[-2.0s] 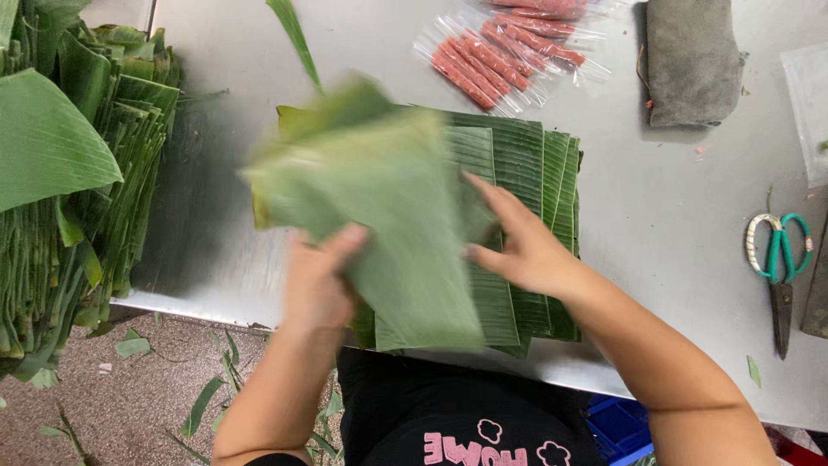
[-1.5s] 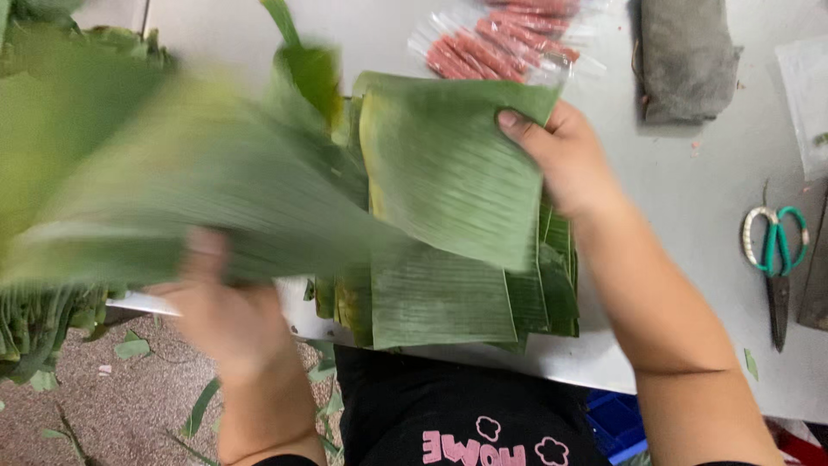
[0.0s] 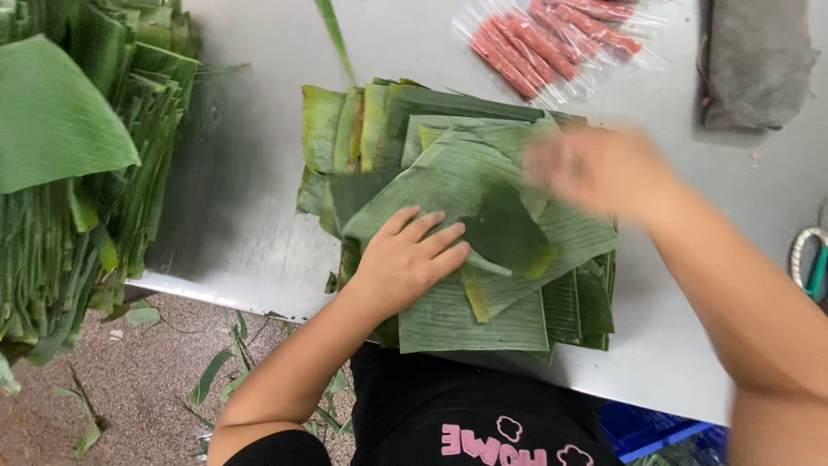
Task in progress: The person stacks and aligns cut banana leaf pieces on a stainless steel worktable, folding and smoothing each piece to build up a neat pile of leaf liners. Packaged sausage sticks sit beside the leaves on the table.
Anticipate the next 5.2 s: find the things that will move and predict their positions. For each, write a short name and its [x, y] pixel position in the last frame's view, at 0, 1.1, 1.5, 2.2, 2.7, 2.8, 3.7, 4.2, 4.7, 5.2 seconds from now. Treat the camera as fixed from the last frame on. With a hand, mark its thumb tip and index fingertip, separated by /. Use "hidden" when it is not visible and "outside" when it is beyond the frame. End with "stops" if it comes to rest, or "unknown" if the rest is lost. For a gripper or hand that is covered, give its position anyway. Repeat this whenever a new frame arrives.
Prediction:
large pale banana leaf piece: [433, 201] [461, 245] [472, 250] [474, 202] [470, 188] [469, 186] [545, 272] [604, 299] hidden hidden
squarish yellow-edged banana leaf piece: [550, 246] [527, 210] [503, 200] [496, 172] [477, 172] [476, 169] hidden hidden hidden hidden
pale rectangular banana leaf piece: [466, 304] [466, 304] [466, 304] [466, 304] [466, 304] [466, 304] [466, 304] [466, 304] [468, 227] [476, 199]
left hand: [445, 259]/[462, 243] [472, 272]/[478, 251] [435, 260]/[430, 249] [415, 225]/[420, 207] [414, 208]/[415, 206] [418, 202]/[415, 201] [515, 285]/[482, 206] [544, 362]/[560, 278] [448, 332]/[486, 298] [477, 285]/[503, 240]
right hand: [542, 162]/[541, 147] [505, 280]/[498, 254] [525, 266]/[516, 247] [503, 225]/[534, 154] [521, 209]/[524, 182] [519, 206]/[522, 176] [603, 281]/[621, 218] [680, 294]/[681, 278] outside [523, 183]/[546, 146]

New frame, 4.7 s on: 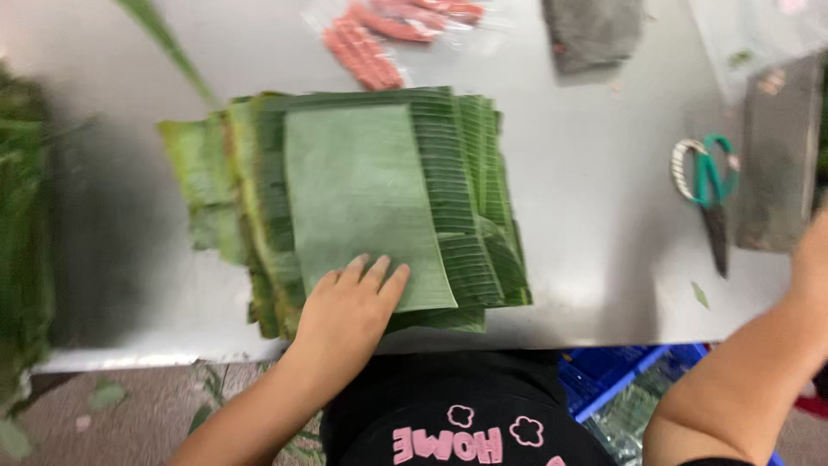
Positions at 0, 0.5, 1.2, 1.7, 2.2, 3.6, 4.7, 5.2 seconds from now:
pale rectangular banana leaf piece: [362, 207] [362, 179] [361, 217] [328, 156] [369, 179] [457, 222] [444, 183] [444, 183]
long green banana leaf strip: hidden hidden [411, 277] [410, 274] hidden [382, 195] [401, 220] [397, 243]
bunch of wrapped sausage sticks: [395, 28] [395, 28] [395, 28] [395, 28] [395, 28] [395, 28] [395, 28] outside
left hand: [377, 315]/[404, 273] [397, 263]/[408, 213] [363, 257]/[376, 204] [331, 221]/[373, 172] [408, 255]/[396, 180] [397, 257]/[391, 180] [413, 290]/[421, 239] [406, 273]/[414, 242]
right hand: [772, 213]/[784, 189] [412, 155]/[421, 114] [688, 39]/[681, 44] [470, 264]/[455, 247] unknown

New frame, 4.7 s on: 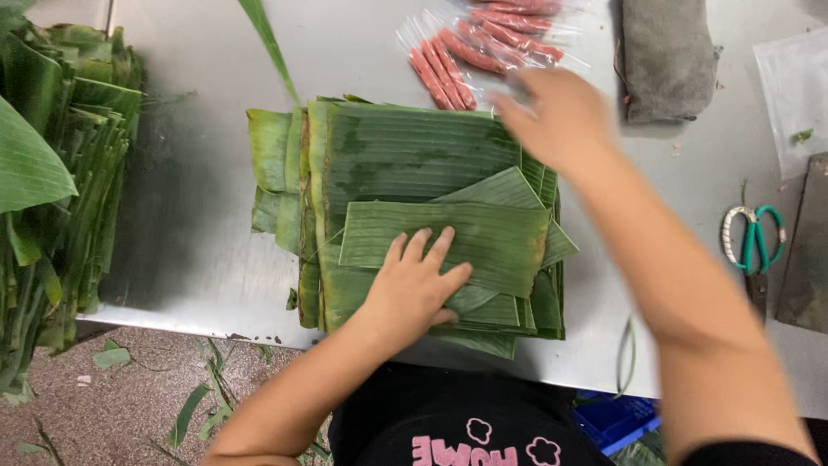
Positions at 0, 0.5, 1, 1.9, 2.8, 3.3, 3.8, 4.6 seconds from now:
long green banana leaf strip: [446, 243] [440, 266] stops
bunch of wrapped sausage sticks: [481, 49] [502, 19] [557, 89] [665, 227] [677, 213] stops
wrapped sausage stick: hidden hidden hidden [563, 199] [570, 219] [591, 196] [444, 277] [454, 288]
left hand: [445, 313]/[462, 265] [440, 295]/[455, 267] [438, 294]/[455, 268] [412, 301]/[435, 283] [425, 315]/[449, 295] [421, 317]/[439, 296] [435, 307]/[452, 286] [437, 320]/[455, 299]
right hand: [499, 116]/[518, 85] [504, 76]/outside unknown

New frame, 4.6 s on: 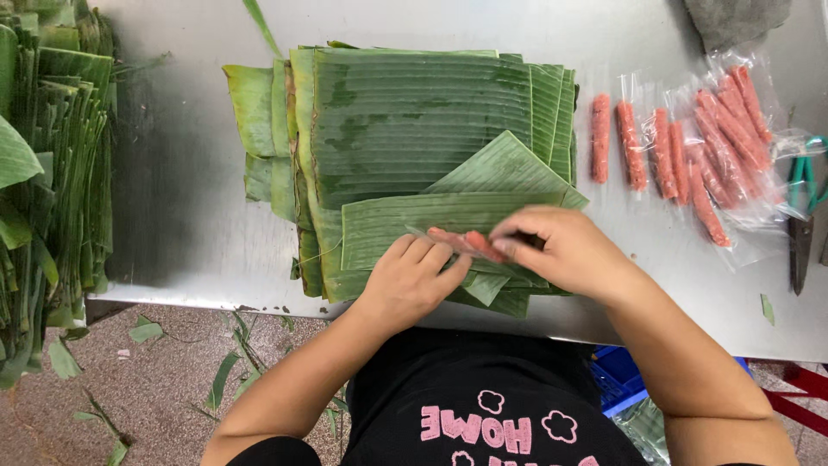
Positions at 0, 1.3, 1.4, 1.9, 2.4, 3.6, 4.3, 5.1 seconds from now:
pale rectangular banana leaf piece: [505, 175] [474, 183] [498, 181] [480, 183] [479, 188] [475, 175] hidden hidden
long green banana leaf strip: [446, 227] [462, 231] [453, 227] [446, 230] [440, 228] [443, 185] [531, 253] hidden
dark green banana leaf piece: [414, 123] [414, 123] [414, 123] [414, 123] [414, 123] [414, 123] [414, 123] [332, 137]
left hand: [446, 278]/[464, 255] [446, 230]/[430, 214] [440, 227]/[431, 203] [412, 248]/[407, 226] [391, 256]/[403, 238] [394, 214]/[373, 164] [488, 285]/[498, 231] [270, 164]/[278, 149]
right hand: [501, 244]/[494, 230] [489, 229]/[493, 213] [482, 238]/[470, 218] [496, 241]/[481, 227] [507, 239]/[480, 218] [512, 187]/[508, 149] [596, 248]/[575, 214] unknown

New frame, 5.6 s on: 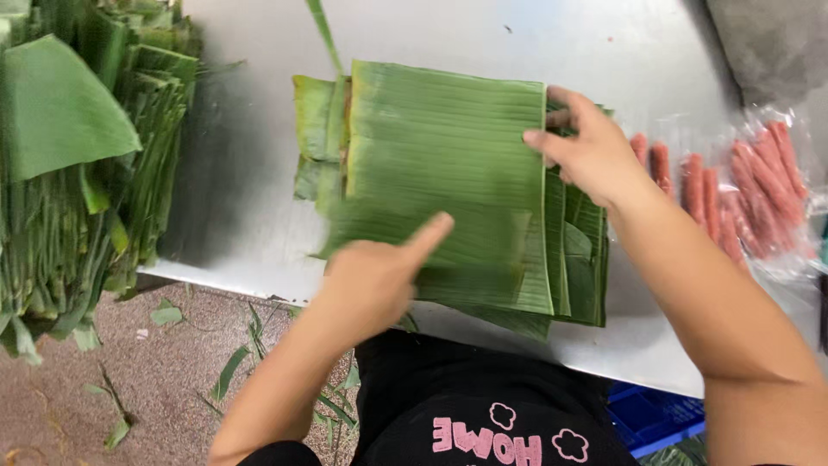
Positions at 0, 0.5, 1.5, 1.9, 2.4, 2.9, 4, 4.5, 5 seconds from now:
wrapped sausage stick: [638, 153] [638, 153] [638, 153] [646, 166] [471, 243] hidden hidden hidden hidden
dark green banana leaf piece: [420, 246] [446, 239] hidden hidden hidden hidden hidden hidden hidden
broad bright green banana leaf piece: [446, 155] [447, 166] [449, 184] [441, 180] [445, 199] [467, 190] [458, 180] [462, 213] [478, 194]
left hand: [399, 279]/[431, 211] [420, 272]/[432, 222] [425, 242]/[450, 211] [420, 263]/[432, 233] [442, 254]/[453, 240] [451, 223]/[435, 172] [420, 223]/[424, 199] [417, 239]/[423, 225] [417, 208]/[419, 193]

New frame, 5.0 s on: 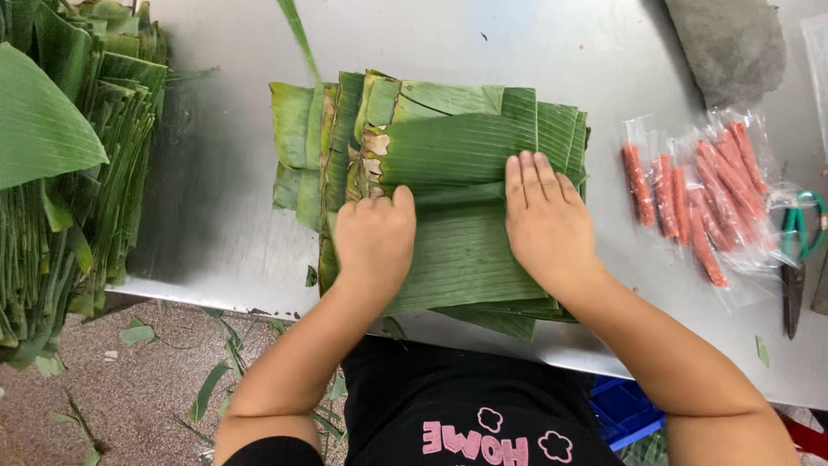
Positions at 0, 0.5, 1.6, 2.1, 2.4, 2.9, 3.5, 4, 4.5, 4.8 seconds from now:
wrapped sausage stick: [638, 185] [638, 185] [638, 185] [638, 185] [638, 185] [638, 185] [638, 185] [638, 185] [632, 160] [446, 233]
broad bright green banana leaf piece: [459, 197] [502, 229] hidden hidden hidden hidden hidden hidden hidden hidden
green banana leaf with brown ragged edge: [453, 149] [453, 149] [453, 149] [569, 109] outside [355, 192] [391, 194] [382, 204] [404, 202] [427, 212]
pale ribbed banana leaf piece: hidden hidden [443, 257] [435, 264] [448, 249] [524, 253] [524, 253] [524, 253] [524, 253] hidden
left hand: [398, 213]/[400, 197] [470, 261]/[452, 204] [432, 299]/[454, 258] [461, 306]/[491, 240] [471, 271]/[494, 236] [357, 205]/[368, 203] [388, 257]/[420, 219] [428, 281]/[418, 231] [433, 271]/[443, 251] [463, 275]/[465, 263]
right hand: [519, 203]/[514, 162] [536, 257]/[575, 193] [738, 250]/[755, 217] [672, 157]/[673, 142] [821, 192]/outside [602, 184]/[585, 166] [496, 283]/[485, 289] [666, 450]/[675, 429] [622, 161]/[628, 159] [507, 244]/[486, 224]

